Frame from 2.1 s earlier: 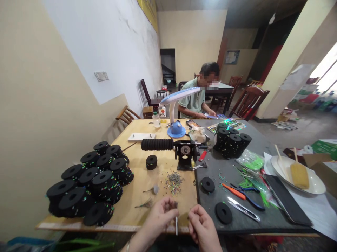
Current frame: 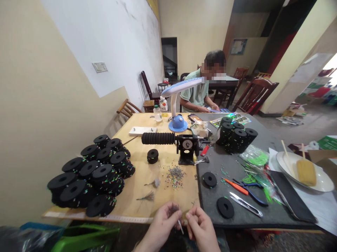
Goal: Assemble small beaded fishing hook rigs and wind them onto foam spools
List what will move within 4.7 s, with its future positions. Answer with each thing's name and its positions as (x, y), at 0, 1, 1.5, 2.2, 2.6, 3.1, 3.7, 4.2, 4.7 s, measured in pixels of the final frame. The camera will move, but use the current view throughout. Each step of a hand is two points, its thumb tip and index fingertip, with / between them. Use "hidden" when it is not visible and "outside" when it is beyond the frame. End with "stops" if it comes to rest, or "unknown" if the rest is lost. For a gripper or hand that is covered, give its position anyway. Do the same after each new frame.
white-stemmed bundle of beaded wires: (179, 222) (179, 222) (179, 221) (179, 221) (179, 222) (179, 223) (179, 222) (175, 215) (172, 209)
left hand: (185, 210)/(180, 213) (184, 210)/(179, 215) (184, 210)/(179, 214) (185, 211)/(179, 214) (184, 210)/(179, 215) (186, 212)/(180, 216) (188, 215)/(183, 219) (186, 214)/(183, 217) (183, 202)/(181, 206)
right hand: (188, 211)/(189, 220) (182, 211)/(185, 223) (183, 212)/(185, 224) (182, 212)/(186, 222) (182, 212)/(185, 223) (184, 209)/(185, 220) (189, 204)/(188, 213) (187, 207)/(187, 216) (181, 216)/(188, 223)

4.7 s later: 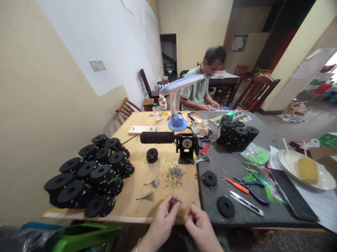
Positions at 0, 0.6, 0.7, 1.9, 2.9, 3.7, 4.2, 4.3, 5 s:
white-stemmed bundle of beaded wires: (172, 209) (168, 219) (169, 219) (173, 217) (178, 228) (179, 231) (183, 226) stops
left hand: (183, 202)/(181, 206) (180, 214)/(178, 216) (183, 217)/(180, 214) (178, 212)/(178, 203) (187, 213)/(176, 218) (189, 216)/(178, 221) (188, 215)/(179, 215) (187, 214)/(180, 215) (189, 211)/(180, 215)
right hand: (181, 216)/(188, 222) (185, 213)/(189, 221) (185, 213)/(189, 221) (181, 209)/(186, 216) (185, 208)/(185, 216) (182, 212)/(183, 220) (187, 208)/(188, 216) stops

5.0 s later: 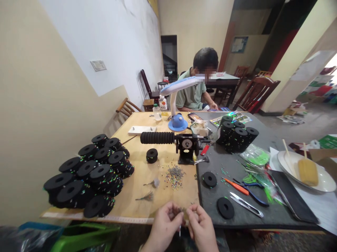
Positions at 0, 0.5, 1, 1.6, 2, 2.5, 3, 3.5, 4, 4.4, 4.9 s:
white-stemmed bundle of beaded wires: (180, 225) (181, 225) (179, 222) (177, 219) (177, 219) (177, 220) (179, 221) (180, 219) (183, 227) (183, 227) hidden
left hand: (188, 212)/(179, 215) (189, 214)/(180, 218) (187, 212)/(184, 215) (183, 209)/(179, 212) (183, 209)/(178, 211) (183, 210)/(178, 213) (185, 210)/(181, 215) (183, 208)/(179, 212) (188, 215)/(185, 221) stops

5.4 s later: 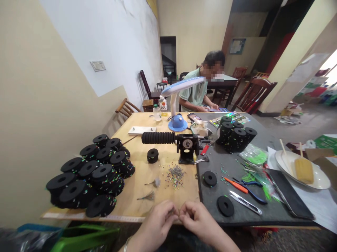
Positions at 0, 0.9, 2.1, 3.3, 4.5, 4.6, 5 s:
wire bundle with fluffy grey tip: (155, 183) (155, 183) (155, 183) hidden (175, 208) stops
left hand: (175, 215)/(176, 220) (160, 191)/(157, 194) (177, 196)/(175, 196) (159, 187)/(166, 178) (180, 213)/(179, 210) (181, 214)/(179, 212) (181, 215)/(179, 214)
right hand: (180, 217)/(182, 222) (190, 201)/(190, 207) (187, 195)/(187, 201) (194, 199)/(194, 203) (185, 208)/(184, 214) stops

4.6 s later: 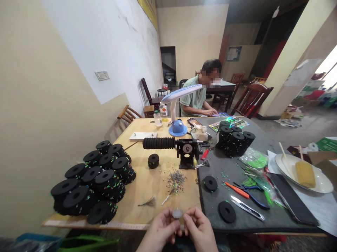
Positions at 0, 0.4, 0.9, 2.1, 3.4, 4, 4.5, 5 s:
wire bundle with fluffy grey tip: (176, 214) (175, 216) (169, 220) (167, 231) (171, 231) (167, 227) (158, 220) (148, 206)
left hand: (181, 220)/(180, 218) (182, 221)/(180, 220) (178, 221)/(174, 228) (176, 228)/(173, 235) (181, 230)/(174, 238) (180, 223)/(178, 231) (171, 219)/(168, 224) (162, 204)/(160, 208)
right hand: (184, 214)/(185, 220) (184, 215)/(184, 223) (183, 222)/(185, 233) (176, 229)/(179, 241) (183, 215)/(185, 227) (182, 217)/(185, 228) (181, 221)/(180, 228) (192, 207)/(191, 213)

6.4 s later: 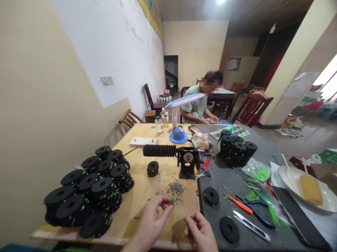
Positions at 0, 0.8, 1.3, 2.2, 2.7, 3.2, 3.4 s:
left hand: (170, 205)/(171, 203) (177, 216)/(173, 226) (161, 217)/(158, 228) (168, 227)/(166, 235) (160, 233)/(159, 242) (152, 236)/(150, 247) (152, 237)/(151, 248)
right hand: (187, 215)/(187, 224) (180, 226)/(184, 236) (181, 229)/(185, 240) (178, 238)/(176, 243) (161, 240)/(160, 244) (164, 237)/(161, 231) (162, 237)/(158, 224)

